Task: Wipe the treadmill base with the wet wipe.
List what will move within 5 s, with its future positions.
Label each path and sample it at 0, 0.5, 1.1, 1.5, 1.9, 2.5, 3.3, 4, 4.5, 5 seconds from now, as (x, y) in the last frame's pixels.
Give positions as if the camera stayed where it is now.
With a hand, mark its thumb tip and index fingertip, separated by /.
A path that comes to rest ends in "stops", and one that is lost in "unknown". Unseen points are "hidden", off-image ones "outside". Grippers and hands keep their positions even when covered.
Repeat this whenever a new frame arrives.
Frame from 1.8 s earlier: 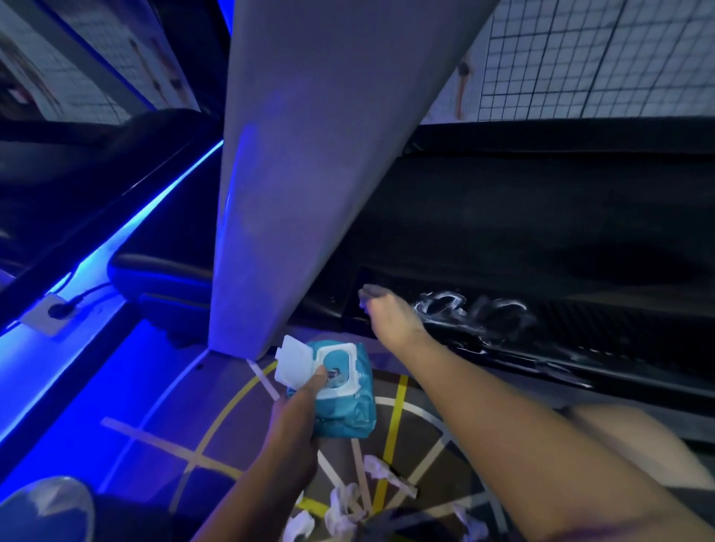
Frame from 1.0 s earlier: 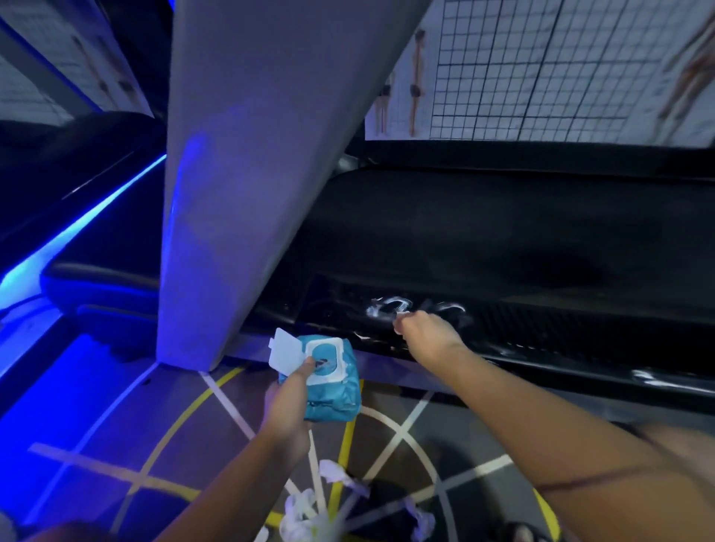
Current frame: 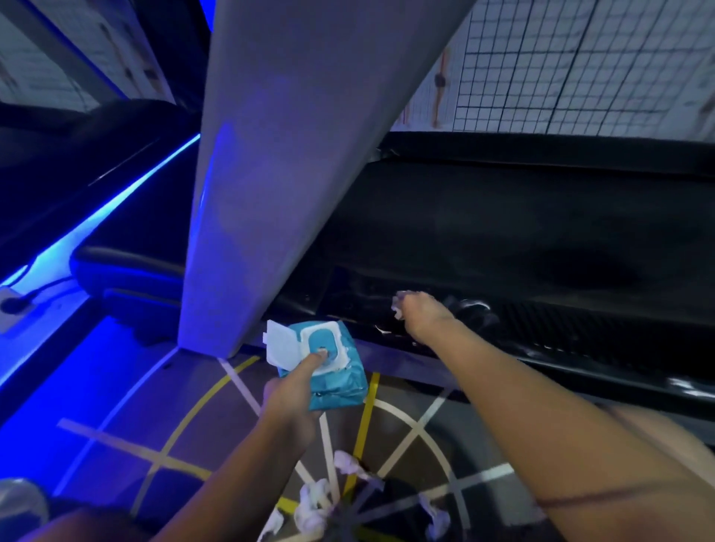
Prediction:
teal wet wipe pack: (330, 364) (360, 342) (319, 366) (350, 354) (344, 364) (329, 363) (359, 354) (348, 361) (390, 355) (362, 358)
crumpled white wet wipe: (399, 304) (443, 314) (375, 290) (430, 303) (419, 286) (399, 293) (501, 309) (469, 315) (536, 324) (488, 305)
left hand: (331, 354)/(325, 352) (356, 345)/(361, 338) (322, 365)/(319, 360) (349, 356)/(351, 353) (343, 364)/(338, 363) (325, 363)/(319, 362) (360, 353)/(350, 351) (345, 362)/(346, 360) (389, 356)/(387, 350) (363, 361)/(364, 357)
right hand: (408, 316)/(397, 301) (446, 313)/(442, 318) (386, 295)/(383, 291) (451, 309)/(433, 311) (423, 286)/(418, 292) (408, 302)/(397, 297) (518, 306)/(502, 315) (485, 315)/(469, 322) (549, 321)/(539, 320) (491, 310)/(484, 304)

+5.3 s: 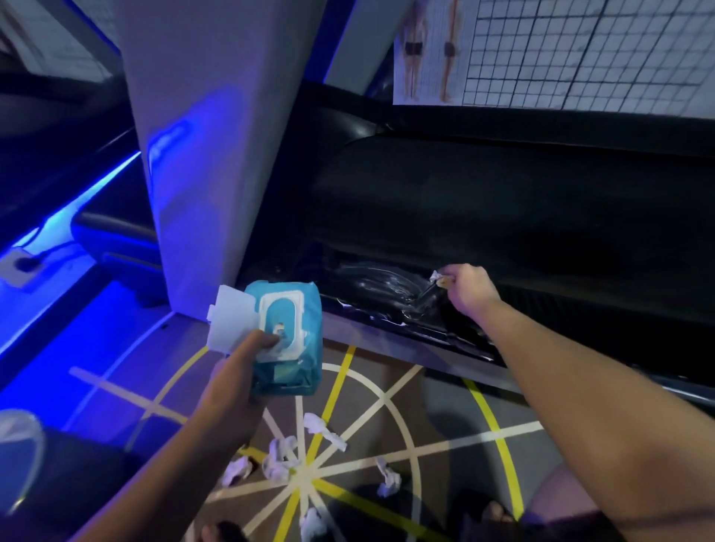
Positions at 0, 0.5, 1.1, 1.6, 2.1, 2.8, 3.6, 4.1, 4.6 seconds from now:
crumpled white wet wipe: (440, 278) (400, 315) (431, 287) (399, 287) (392, 288) (403, 267) (399, 269) (364, 283) (380, 275)
left hand: (280, 341)/(290, 342) (282, 339)/(290, 331) (272, 342)/(281, 343) (274, 339)/(278, 331) (271, 345)/(276, 341) (274, 342)/(276, 338) (273, 341)/(277, 333) (266, 339)/(270, 334) (267, 341)/(270, 335)
right hand: (453, 282)/(437, 276) (412, 313)/(394, 316) (445, 292)/(429, 287) (401, 292)/(397, 291) (406, 290)/(392, 293) (402, 267)/(404, 266) (406, 276)/(401, 271) (379, 287)/(364, 288) (384, 278)/(378, 278)

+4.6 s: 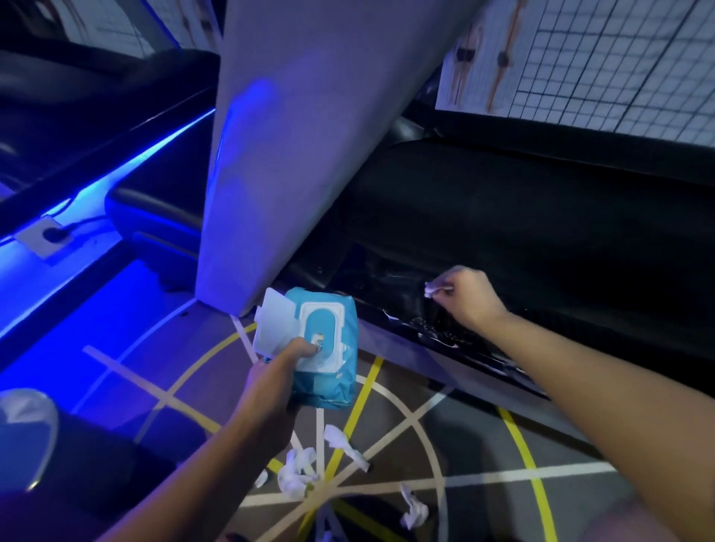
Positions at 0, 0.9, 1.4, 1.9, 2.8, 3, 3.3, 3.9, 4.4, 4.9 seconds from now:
teal wet wipe pack: (323, 346) (324, 346) (298, 356) (329, 349) (335, 356) (341, 357) (319, 367) (333, 363) (344, 360) (303, 397)
crumpled white wet wipe: (432, 289) (407, 321) (374, 312) (421, 332) (448, 342) (465, 346) (406, 337) (465, 349) (480, 346) (465, 335)
left hand: (316, 352)/(316, 344) (318, 349)/(319, 344) (295, 353)/(291, 351) (328, 350)/(326, 350) (332, 355)/(331, 353) (339, 361)/(336, 356) (317, 370)/(312, 365) (331, 364)/(325, 359) (341, 364)/(338, 353) (303, 396)/(301, 391)
right hand: (437, 294)/(430, 293) (424, 319)/(407, 324) (386, 323)/(383, 322) (420, 342)/(426, 343) (460, 355)/(453, 350) (478, 357)/(467, 357) (423, 343)/(412, 342) (474, 369)/(474, 370) (487, 355)/(480, 353) (473, 340)/(466, 341)

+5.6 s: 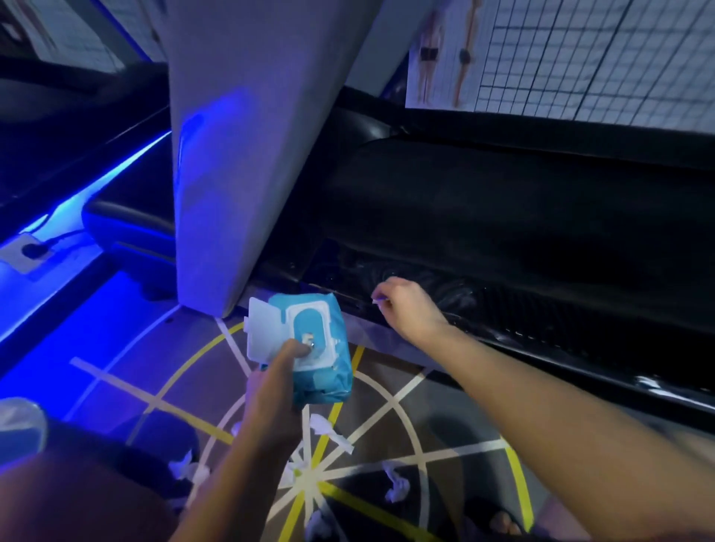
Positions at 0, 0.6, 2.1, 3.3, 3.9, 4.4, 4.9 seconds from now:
teal wet wipe pack: (313, 346) (328, 347) (335, 380) (359, 374) (356, 376) (381, 373) (360, 372)
crumpled white wet wipe: (378, 298) (429, 303) (412, 326) (469, 348) (474, 353) (497, 362) (445, 329)
left hand: (311, 350)/(314, 342) (323, 345)/(331, 342) (333, 378)/(334, 372) (360, 372)/(354, 370) (356, 371)/(351, 368) (382, 370)/(372, 361) (365, 368)/(354, 364)
right hand: (385, 302)/(377, 304) (437, 315)/(433, 314) (422, 327)/(413, 322) (471, 359)/(478, 352) (479, 358)/(483, 351) (495, 366)/(510, 365) (445, 337)/(451, 333)

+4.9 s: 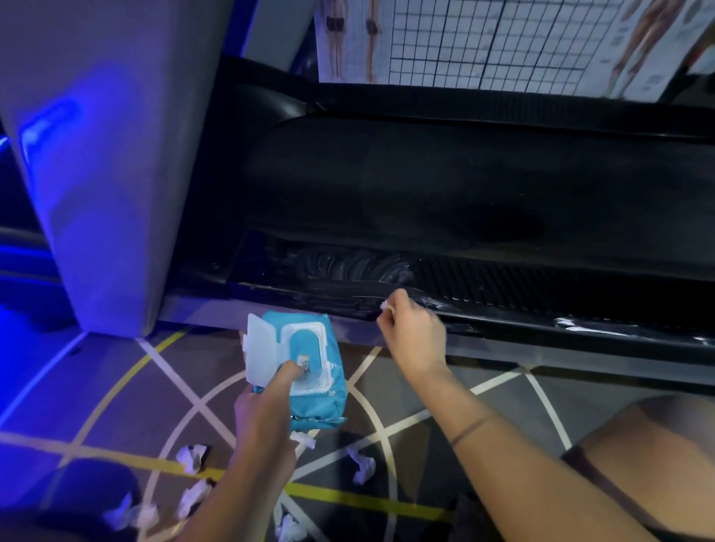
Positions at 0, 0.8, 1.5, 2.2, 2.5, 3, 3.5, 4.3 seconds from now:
teal wet wipe pack: (306, 368) (306, 365) (314, 362) (297, 359) (282, 365) (304, 355) (335, 332) (280, 352)
crumpled white wet wipe: (387, 306) (405, 312) (403, 325) (452, 311) (352, 299) (418, 299) (460, 307) (353, 293)
left hand: (311, 363)/(299, 360) (304, 363)/(295, 359) (315, 359)/(304, 351) (295, 358)/(288, 353) (279, 363)/(275, 354) (305, 345)/(296, 341) (333, 327)/(320, 317) (280, 344)/(276, 343)
right hand: (388, 315)/(393, 309) (405, 315)/(413, 313) (403, 333)/(410, 326) (451, 314)/(459, 314) (357, 311)/(358, 303) (423, 305)/(421, 302) (471, 310)/(467, 311) (368, 307)/(360, 302)

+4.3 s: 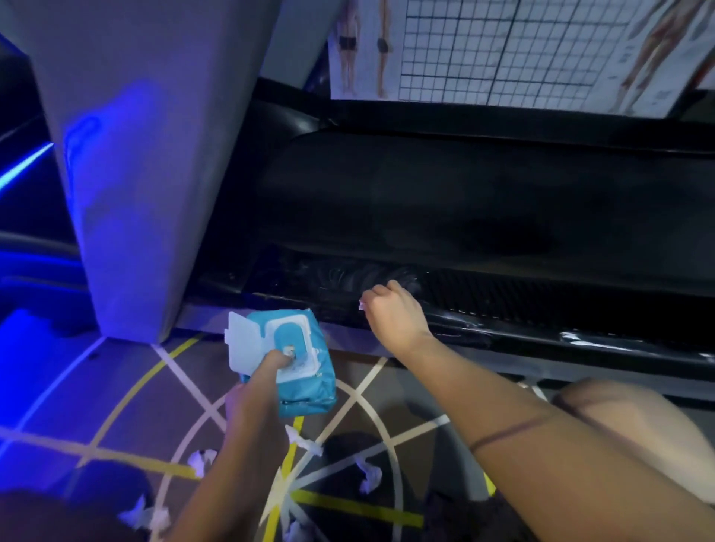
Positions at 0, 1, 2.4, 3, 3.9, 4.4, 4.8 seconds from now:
teal wet wipe pack: (294, 361) (363, 339) (441, 337) (443, 340) (447, 341) stops
crumpled white wet wipe: (363, 304) (430, 309) (575, 339) (599, 344) (590, 325) (601, 346) (653, 312)
left hand: (294, 353)/(289, 352) (364, 328)/(355, 324) (445, 331)/(433, 323) (449, 334)/(437, 326) stops
right hand: (377, 318)/(370, 313) (437, 311)/(431, 311) (585, 340)/(569, 339) (609, 344)/(604, 340) (601, 336)/(605, 333) (620, 355)/(601, 347) (657, 316)/(648, 303)

